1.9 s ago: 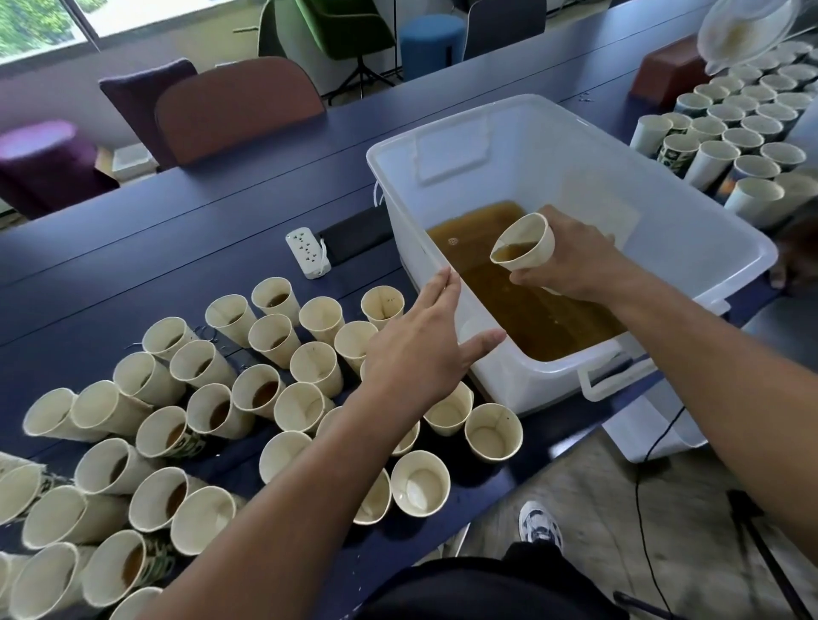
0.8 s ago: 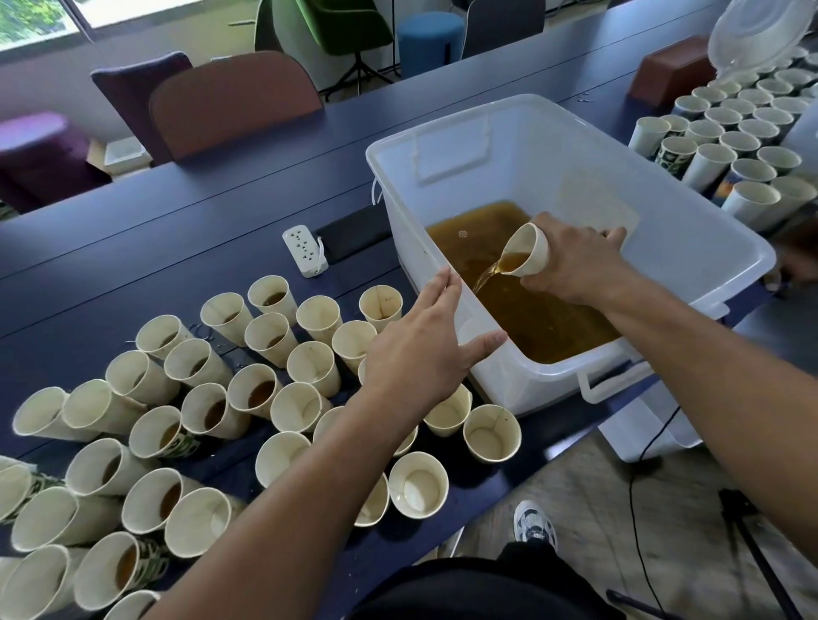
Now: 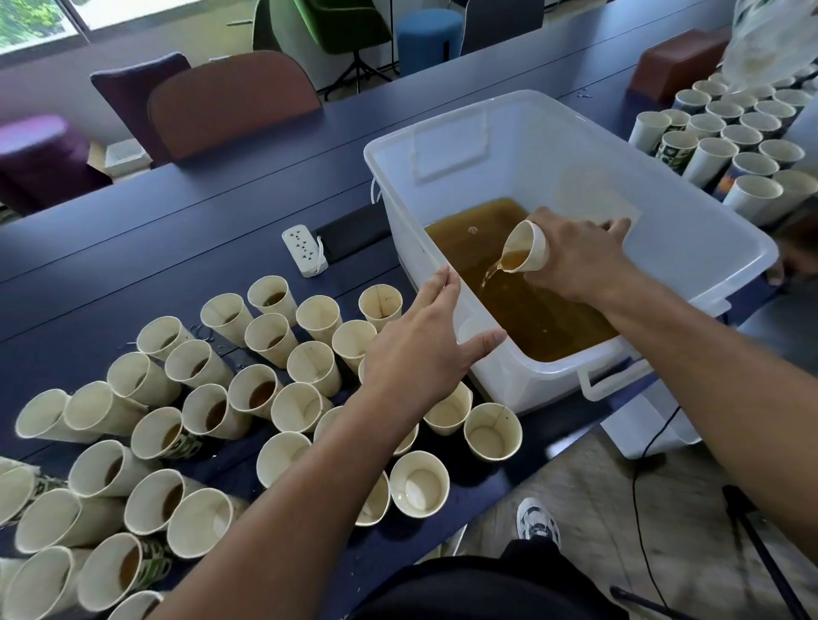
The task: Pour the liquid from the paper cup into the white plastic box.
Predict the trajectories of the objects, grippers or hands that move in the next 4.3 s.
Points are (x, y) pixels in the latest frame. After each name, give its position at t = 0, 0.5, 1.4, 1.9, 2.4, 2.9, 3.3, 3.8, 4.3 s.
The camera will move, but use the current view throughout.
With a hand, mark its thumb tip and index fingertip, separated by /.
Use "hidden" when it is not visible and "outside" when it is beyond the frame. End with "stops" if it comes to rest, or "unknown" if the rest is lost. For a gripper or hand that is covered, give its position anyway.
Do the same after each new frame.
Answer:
plain white paper cup: (525, 248) (524, 250) (523, 254) (525, 246) (531, 277) (507, 201) (303, 332) (212, 447) (237, 454)
left hand: (504, 327)/(456, 258) (502, 327)/(455, 260) (501, 327)/(454, 261) (503, 327)/(455, 260) (503, 325)/(455, 258) (446, 300)/(410, 252) (241, 345)/(230, 344) (155, 469)/(164, 464) (206, 464)/(195, 460)
right hand: (526, 266)/(534, 229) (528, 267)/(532, 232) (537, 265)/(523, 229) (557, 255)/(529, 222) (555, 281)/(529, 247) (485, 235)/(518, 171) (270, 387)/(285, 300) (243, 406)/(239, 359) (277, 371)/(282, 378)

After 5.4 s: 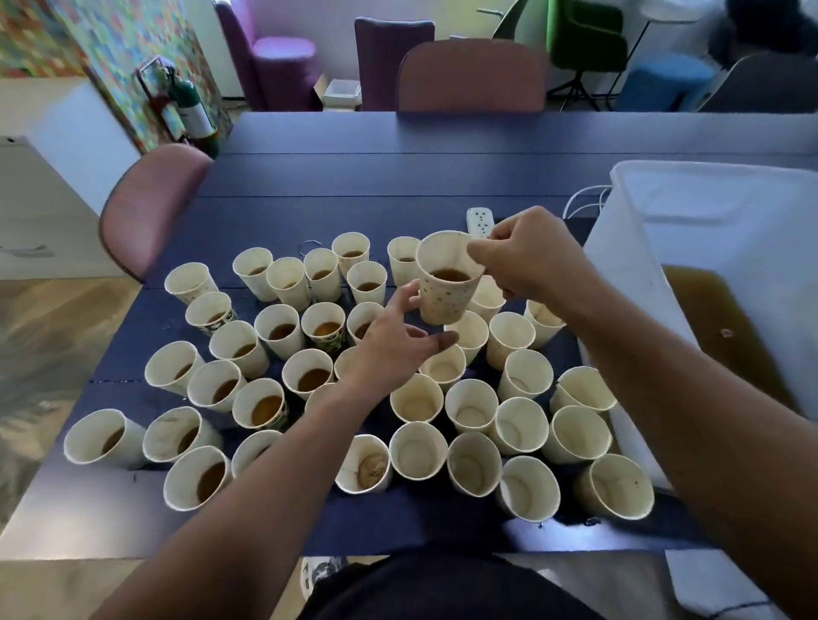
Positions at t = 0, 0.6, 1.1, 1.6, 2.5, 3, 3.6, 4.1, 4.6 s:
polka-dot paper cup: (447, 276) (614, 232) (808, 234) outside (761, 317) (758, 323) (752, 325) (747, 327) (744, 328)
left hand: (461, 336)/(427, 285) (607, 303)/(583, 265) (737, 332)/(701, 260) (717, 401)/(675, 298) (729, 397)/(687, 299) stops
right hand: (473, 243)/(481, 270) (651, 230)/(637, 193) (746, 243)/(767, 193) (769, 287)/outside (722, 338)/(767, 299) (734, 345)/(769, 307) (732, 343)/(761, 305) (726, 345)/(757, 304) (730, 342)/(756, 300)

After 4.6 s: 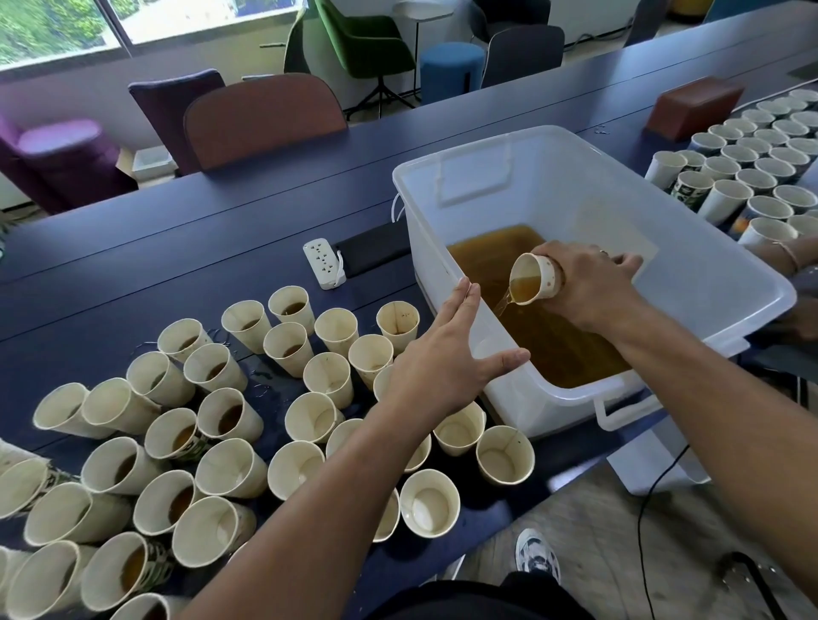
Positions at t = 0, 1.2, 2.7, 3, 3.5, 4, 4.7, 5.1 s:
polka-dot paper cup: (534, 279) (529, 282) (232, 410) (248, 379) (269, 405) stops
plain white paper cup: (289, 348) (289, 348) (289, 348) (289, 348) (286, 347) (279, 340) (294, 295) (348, 263)
left hand: (529, 350)/(476, 275) (530, 351)/(477, 277) (197, 429)/(199, 423) (208, 383)/(215, 386) (239, 403)/(233, 396) (241, 405)/(228, 399) (327, 333)/(291, 319) (373, 308)/(336, 291)
right hand: (533, 293)/(536, 250) (544, 300)/(528, 254) (299, 378)/(279, 348) (288, 326)/(300, 331) (304, 324)/(308, 322) (290, 321)/(304, 322) (292, 257)/(305, 281) (347, 223)/(341, 210)

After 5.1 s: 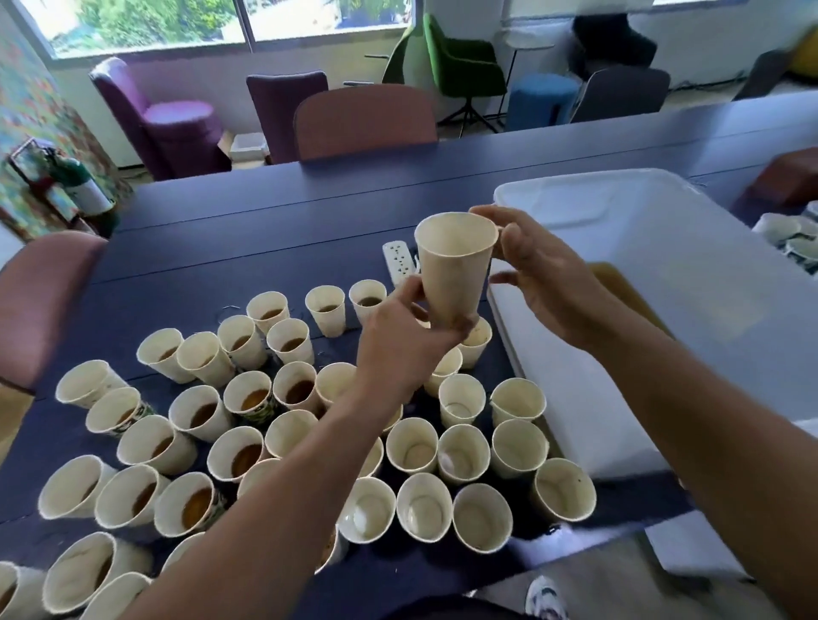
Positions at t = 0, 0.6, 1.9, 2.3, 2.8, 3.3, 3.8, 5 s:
plain white paper cup: (455, 268) (580, 265) (616, 298) (610, 304) (608, 310) (601, 317) (597, 320) (602, 304)
left hand: (473, 315)/(441, 292) (568, 349)/(531, 299) (620, 384)/(570, 301) (620, 384)/(570, 303) (620, 385)/(568, 303) (619, 385)/(569, 303) (619, 383)/(570, 303) (590, 349)/(577, 309)
right hand: (495, 231)/(467, 219) (549, 282)/(555, 232) (604, 323)/(621, 277) (607, 328)/(617, 283) (611, 334)/(613, 289) (603, 333)/(606, 291) (601, 333)/(600, 290) (603, 322)/(610, 284)

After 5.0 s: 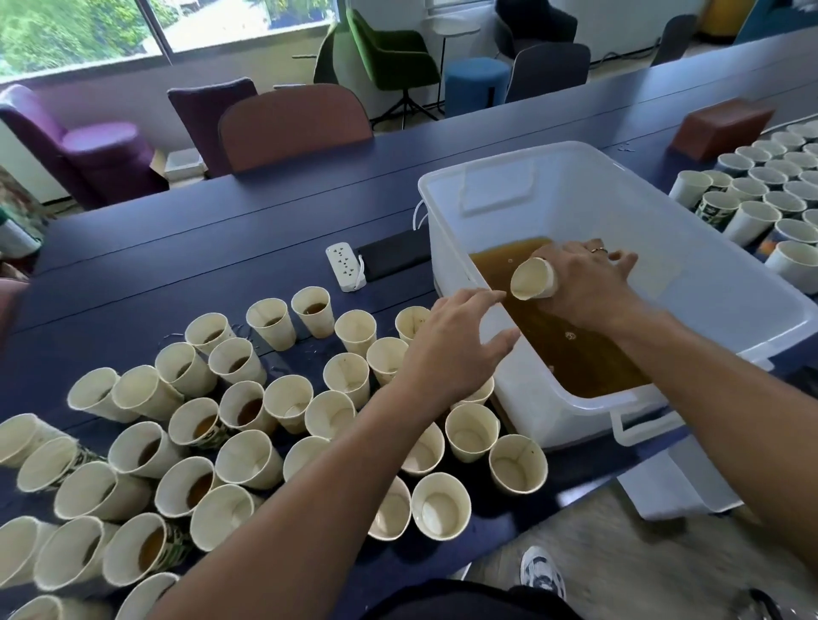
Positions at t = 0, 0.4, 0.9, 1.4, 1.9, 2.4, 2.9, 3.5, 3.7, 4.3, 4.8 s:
plain white paper cup: (534, 280) (431, 275) (270, 409) (280, 343) (305, 360) (315, 358) stops
white paper cup with orange print: (247, 408) (247, 408) (247, 408) (247, 408) (247, 408) (247, 408) (252, 405) (230, 365) (274, 352) (432, 296) (555, 252)
left hand: (517, 326)/(503, 289) (437, 345)/(380, 265) (302, 440)/(226, 397) (270, 482)/(246, 441) (253, 465)/(254, 446) (236, 403)/(224, 391) (219, 395)/(218, 398) (193, 343)/(187, 351) (237, 321)/(238, 325) (370, 242)/(372, 266) (506, 325)/(501, 304)
right hand: (538, 298)/(539, 260) (396, 300)/(425, 235) (268, 358)/(261, 358) (295, 318)/(291, 319) (320, 340)/(331, 350) (304, 366)/(306, 337) (334, 370)/(334, 336) (311, 381)/(309, 356) (285, 388)/(298, 322) (384, 325)/(419, 251) (517, 275)/(546, 216)

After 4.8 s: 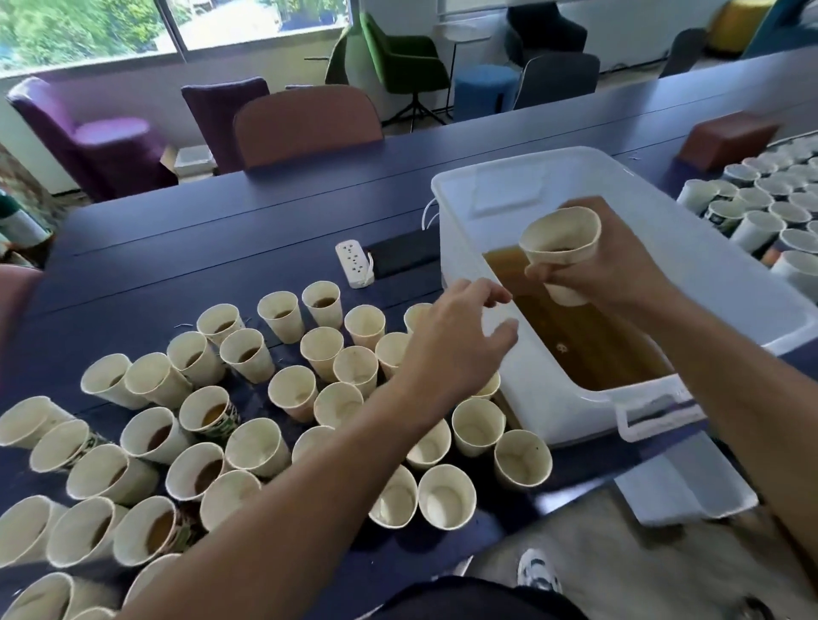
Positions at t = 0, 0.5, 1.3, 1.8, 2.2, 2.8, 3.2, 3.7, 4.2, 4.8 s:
white paper cup with orange print: (562, 249) (572, 271) (560, 284) (559, 289) (555, 294) (551, 296) (551, 294) (550, 293) (549, 295) (421, 280)
left hand: (514, 318)/(510, 297) (545, 353)/(521, 302) (550, 351)/(522, 299) (549, 353)/(519, 303) (551, 354)/(521, 302) (551, 353)/(521, 302) (550, 353)/(522, 301) (551, 354)/(521, 303) (550, 353)/(522, 302) (452, 333)/(408, 284)
right hand: (525, 271)/(554, 214) (543, 293)/(569, 246) (544, 312)/(561, 267) (554, 311)/(564, 272) (552, 312)/(557, 275) (553, 314)/(554, 276) (556, 309)/(551, 269) (567, 310)/(550, 269) (552, 312)/(549, 270) (400, 292)/(429, 228)

